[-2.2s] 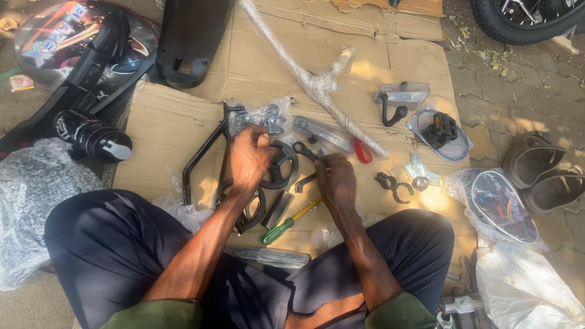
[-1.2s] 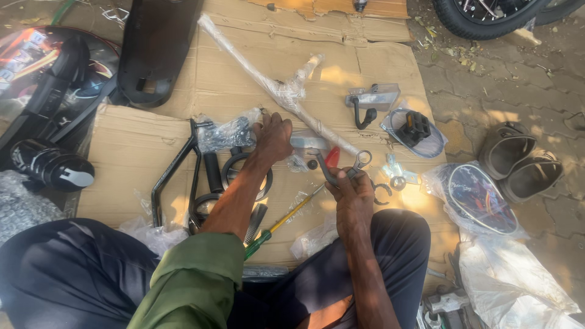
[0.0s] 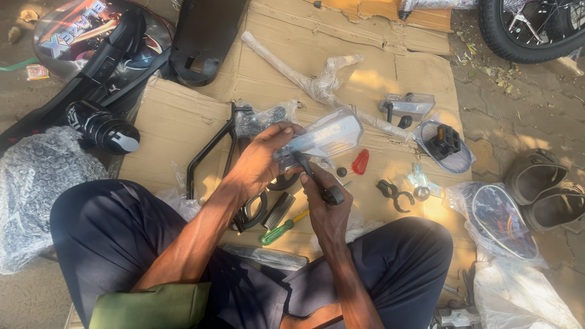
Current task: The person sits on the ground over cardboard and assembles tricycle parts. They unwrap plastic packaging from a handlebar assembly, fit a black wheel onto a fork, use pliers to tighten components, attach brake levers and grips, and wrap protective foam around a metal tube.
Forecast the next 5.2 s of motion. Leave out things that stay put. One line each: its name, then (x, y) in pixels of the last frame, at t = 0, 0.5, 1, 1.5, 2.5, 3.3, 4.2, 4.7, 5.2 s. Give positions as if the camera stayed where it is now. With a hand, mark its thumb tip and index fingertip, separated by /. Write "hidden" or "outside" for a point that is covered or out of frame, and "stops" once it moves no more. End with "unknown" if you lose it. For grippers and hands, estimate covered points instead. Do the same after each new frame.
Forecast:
black curved mounting bracket: (318, 182) (335, 182) (331, 175) (323, 175) (332, 176) (354, 185) (327, 202) (303, 200) (293, 207)
translucent grey hand guard: (324, 136) (325, 136) (259, 124) (266, 125) (280, 136) (313, 184) (305, 174) (272, 116) (271, 127)
left hand: (288, 131)/(301, 131) (300, 143)/(306, 137) (283, 132)/(276, 118) (288, 138)/(282, 124) (297, 149)/(295, 136) (322, 178)/(320, 163) (312, 163)/(316, 154) (278, 128)/(286, 124) (292, 141)/(294, 128)
right hand: (305, 178)/(309, 163) (321, 170)/(322, 164) (317, 167)/(325, 152) (309, 165)/(316, 154) (316, 165)/(318, 156) (332, 171)/(328, 153) (304, 193)/(342, 161) (292, 229)/(298, 168) (295, 187)/(309, 183)

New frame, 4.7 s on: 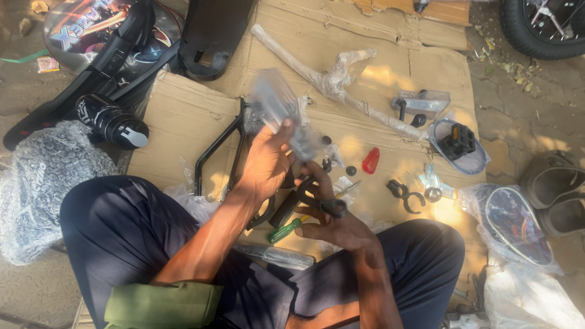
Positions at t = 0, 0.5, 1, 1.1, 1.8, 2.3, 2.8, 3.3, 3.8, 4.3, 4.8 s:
black curved mounting bracket: (311, 198) (301, 205) (318, 202) (320, 203) (317, 207) (318, 209) (308, 208) (298, 200) (304, 198) (303, 202) (300, 204)
translucent grey hand guard: (282, 111) (280, 123) (293, 126) (293, 125) (292, 139) (288, 141) (279, 143) (278, 140) (278, 137) (294, 133) (290, 131)
left hand: (287, 124)/(295, 121) (302, 137)/(304, 124) (313, 144)/(317, 140) (313, 144)/(317, 141) (322, 162)/(323, 148) (326, 164)/(331, 149) (310, 157)/(311, 151) (305, 156)/(308, 151) (305, 156)/(312, 151) (312, 155)/(316, 152) (317, 156)/(323, 147)
right hand: (300, 227)/(306, 165) (303, 185)/(317, 180) (322, 175)/(323, 167) (327, 175)/(325, 165) (326, 177)/(329, 174) (333, 171)/(315, 178) (320, 173)/(305, 179) (313, 168)/(300, 171) (319, 166)/(304, 170) (323, 165)/(309, 168) (319, 169)/(321, 154)

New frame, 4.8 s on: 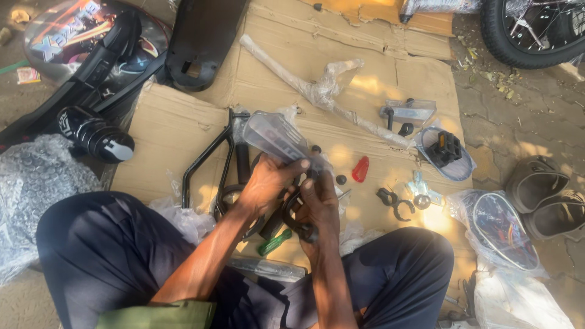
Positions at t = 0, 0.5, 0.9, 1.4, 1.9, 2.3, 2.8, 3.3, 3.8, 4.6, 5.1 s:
black curved mounting bracket: (290, 214) (291, 222) (295, 224) (284, 231) (275, 223) (274, 224) (277, 230) (340, 184) (412, 127) (405, 130) (405, 130)
translucent grey hand guard: (279, 140) (279, 146) (290, 142) (277, 149) (281, 136) (285, 136) (282, 149) (358, 124) (403, 105) (382, 113) (382, 113)
small clear screw packet: (325, 166) (325, 166) (325, 166) (325, 166) (325, 166) (325, 166) (325, 166) (325, 166) (325, 166) (318, 166) (313, 172)
left hand: (306, 165)/(313, 156) (308, 169)/(315, 167) (327, 195)/(334, 173) (315, 198)/(328, 178) (312, 184)/(323, 160) (315, 197)/(327, 161) (317, 193)/(324, 178) (289, 149)/(300, 148) (253, 127)/(255, 135) (313, 160)/(303, 151) (317, 181)/(314, 168)
right hand: (308, 178)/(311, 162) (309, 182)/(313, 170) (314, 189)/(324, 166) (307, 190)/(317, 169) (304, 180)/(314, 162) (308, 183)/(317, 165) (309, 189)/(316, 176) (391, 167)/(389, 161) (422, 101)/(422, 94) (318, 169)/(319, 164) (320, 168)/(316, 168)

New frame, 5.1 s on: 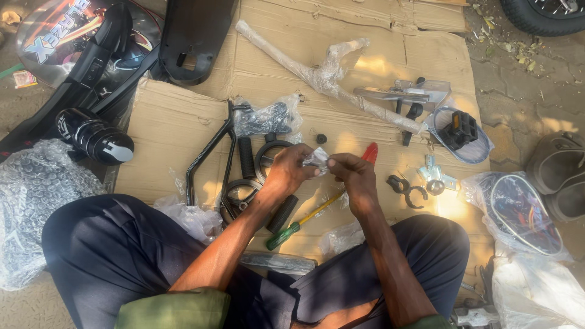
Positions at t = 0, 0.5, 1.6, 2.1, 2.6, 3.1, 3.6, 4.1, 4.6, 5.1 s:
small clear screw packet: (318, 160) (324, 152) (363, 209) (286, 141) (327, 185) (306, 240) stops
clear plastic parts bag: (267, 117) (267, 117) (267, 117) (267, 117) (267, 117) (275, 114) (272, 90) (228, 102) (271, 154) (315, 148)
left hand: (323, 169)/(320, 156) (320, 157)/(321, 155) (359, 217)/(358, 214) (295, 132)/(291, 141) (339, 188)/(335, 149) (265, 119)/(258, 100) (260, 88)/(258, 89) (229, 66)/(225, 75) (287, 128)/(282, 133) (311, 163)/(310, 165)
right hand: (326, 156)/(322, 156) (329, 148)/(326, 146) (334, 151)/(334, 144) (338, 155)/(340, 142) (335, 180)/(334, 174) (329, 208)/(328, 195) (338, 185)/(338, 181) (334, 184)/(333, 177) (279, 142)/(279, 129) (329, 123)/(325, 117)

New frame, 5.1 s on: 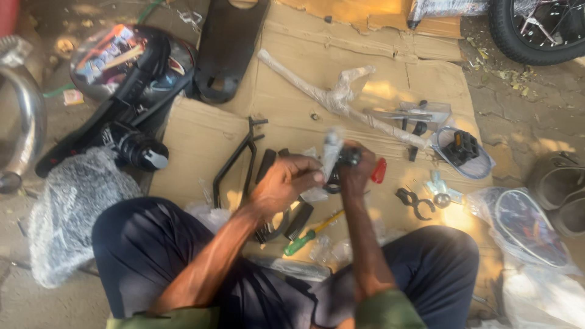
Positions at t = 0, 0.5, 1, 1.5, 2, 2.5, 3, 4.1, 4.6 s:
clear plastic parts bag: (327, 163) (336, 174) (346, 182) (349, 165) (367, 117) (401, 155) (363, 265) (357, 250) (357, 250)
black brake lever: hidden hidden hidden hidden (345, 153) (335, 168) (335, 168) (335, 168) (327, 163)
bent black metal tube frame: (233, 158) (233, 158) (233, 158) (233, 158) (233, 158) (233, 158) (233, 158) (220, 174) (220, 158)
left hand: (326, 175)/(325, 178) (321, 165)/(322, 174) (324, 170)/(325, 171) (328, 154)/(331, 143) (325, 165)/(330, 148) (313, 151)/(315, 143) (297, 137)/(299, 131) (247, 130)/(236, 121) (246, 132)/(231, 118)
right hand: (339, 141)/(336, 136) (352, 161)/(359, 158) (366, 172)/(361, 170) (356, 173)/(355, 167) (374, 136)/(372, 134) (403, 155)/(408, 144) (346, 217)/(365, 233) (316, 265)/(337, 263) (346, 193)/(341, 170)

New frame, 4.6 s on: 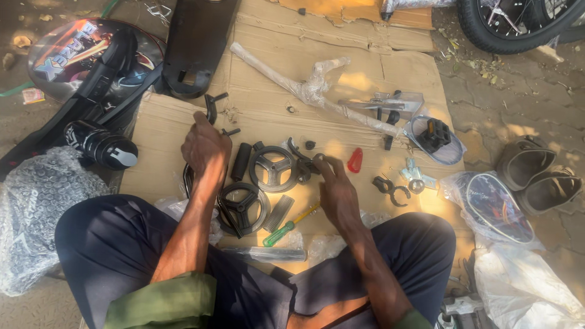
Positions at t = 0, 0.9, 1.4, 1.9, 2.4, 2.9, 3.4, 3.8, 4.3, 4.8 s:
black brake lever: (305, 170) (305, 170) (316, 148) (319, 149) (323, 150) stops
black brake lever: (303, 155) (302, 142) (310, 136) (304, 135) (307, 137) stops
bent black metal tube frame: (194, 154) (210, 138) (220, 151) (243, 170) (238, 167) (250, 162) stops
small clear hardware packet: (289, 145) (289, 145) (289, 145) (289, 145) (288, 140) (305, 167) (305, 167) (308, 178) (307, 172) (305, 169)
left hand: (220, 127)/(204, 113) (217, 101)/(215, 109) (226, 113)/(228, 118) (259, 133)/(246, 134) (268, 134)/(252, 123) (305, 159)/(309, 163) (308, 157)/(310, 165) (315, 172)/(316, 178) (313, 161)/(310, 168) (305, 160)/(299, 165)
right hand: (324, 185)/(318, 162) (316, 183)/(319, 155) (326, 150)/(319, 136) (304, 150)/(299, 141) (293, 138)/(294, 136) (313, 165)/(314, 161) (310, 160)/(308, 158) (336, 153)/(336, 151) (305, 168)/(305, 170) (299, 173)/(297, 176)

